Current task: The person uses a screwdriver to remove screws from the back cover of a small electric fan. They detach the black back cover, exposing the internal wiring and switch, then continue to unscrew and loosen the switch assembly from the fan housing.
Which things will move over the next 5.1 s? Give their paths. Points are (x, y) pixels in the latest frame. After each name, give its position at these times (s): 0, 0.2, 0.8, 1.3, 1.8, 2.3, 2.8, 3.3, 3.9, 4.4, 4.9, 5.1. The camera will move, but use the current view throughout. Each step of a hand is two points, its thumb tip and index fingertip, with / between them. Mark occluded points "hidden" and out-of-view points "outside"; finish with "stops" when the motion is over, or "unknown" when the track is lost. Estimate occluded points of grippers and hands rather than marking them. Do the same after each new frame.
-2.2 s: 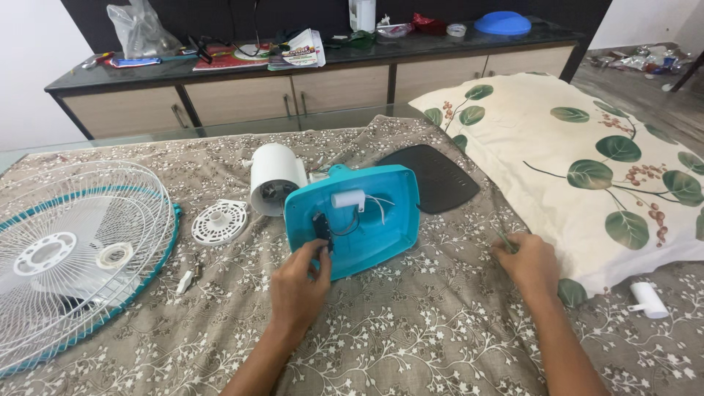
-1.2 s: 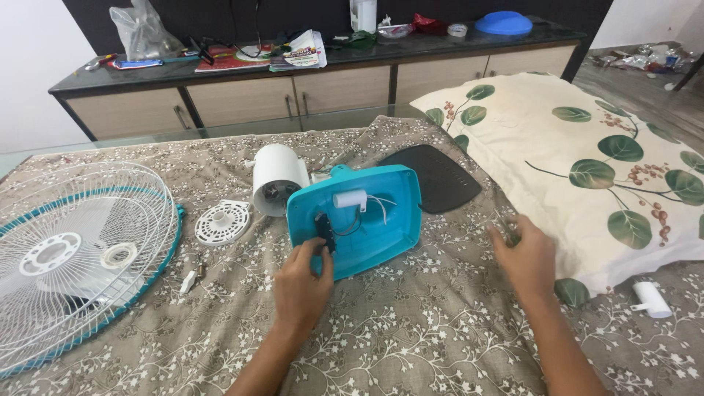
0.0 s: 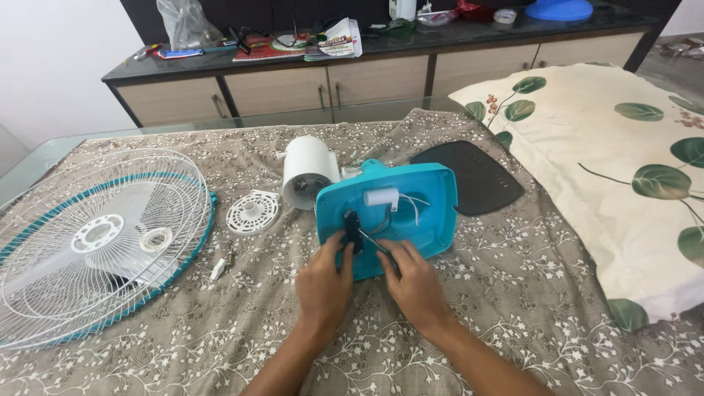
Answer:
small green-handled screwdriver: (381, 249) (382, 248) (387, 245) (387, 255) (374, 262) (376, 265) (407, 257) (385, 257) stops
right hand: (379, 257)/(380, 243) (380, 255)/(381, 241) (384, 252)/(385, 240) (378, 250)/(378, 235) (374, 250)/(369, 236) (380, 255)/(373, 239) (397, 247)/(400, 241) (374, 246)/(376, 233) (392, 253)/(379, 238) (387, 249)/(387, 240) (388, 251)/(377, 237) (387, 251)/(376, 239)

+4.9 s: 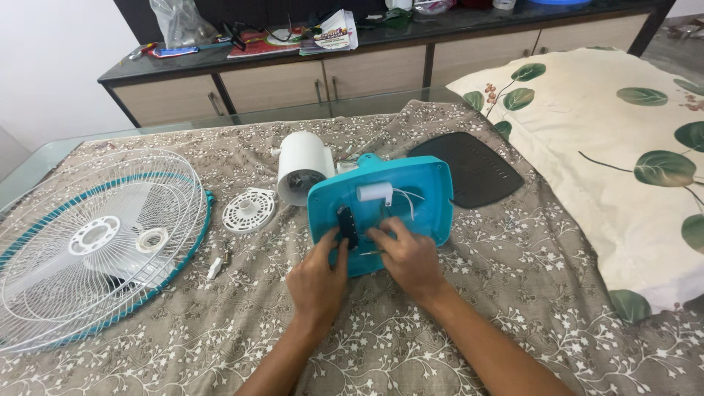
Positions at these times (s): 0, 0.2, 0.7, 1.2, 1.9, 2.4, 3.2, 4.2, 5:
small green-handled screwdriver: (380, 252) (380, 251) (380, 256) (380, 255) (384, 257) (425, 245) (424, 241) (437, 238) (439, 238)
left hand: (344, 243)/(336, 231) (344, 243)/(335, 231) (344, 243)/(335, 232) (344, 243)/(336, 232) (345, 242)/(336, 230) (345, 242)/(336, 232) (357, 246)/(349, 240) (420, 219)/(418, 218) (422, 204)/(417, 208)
right hand: (382, 244)/(371, 230) (382, 244)/(369, 232) (382, 245)/(368, 233) (381, 247)/(369, 234) (385, 252)/(378, 243) (411, 224)/(411, 219) (407, 225)/(415, 222) (422, 231)/(430, 224) (431, 224)/(436, 224)

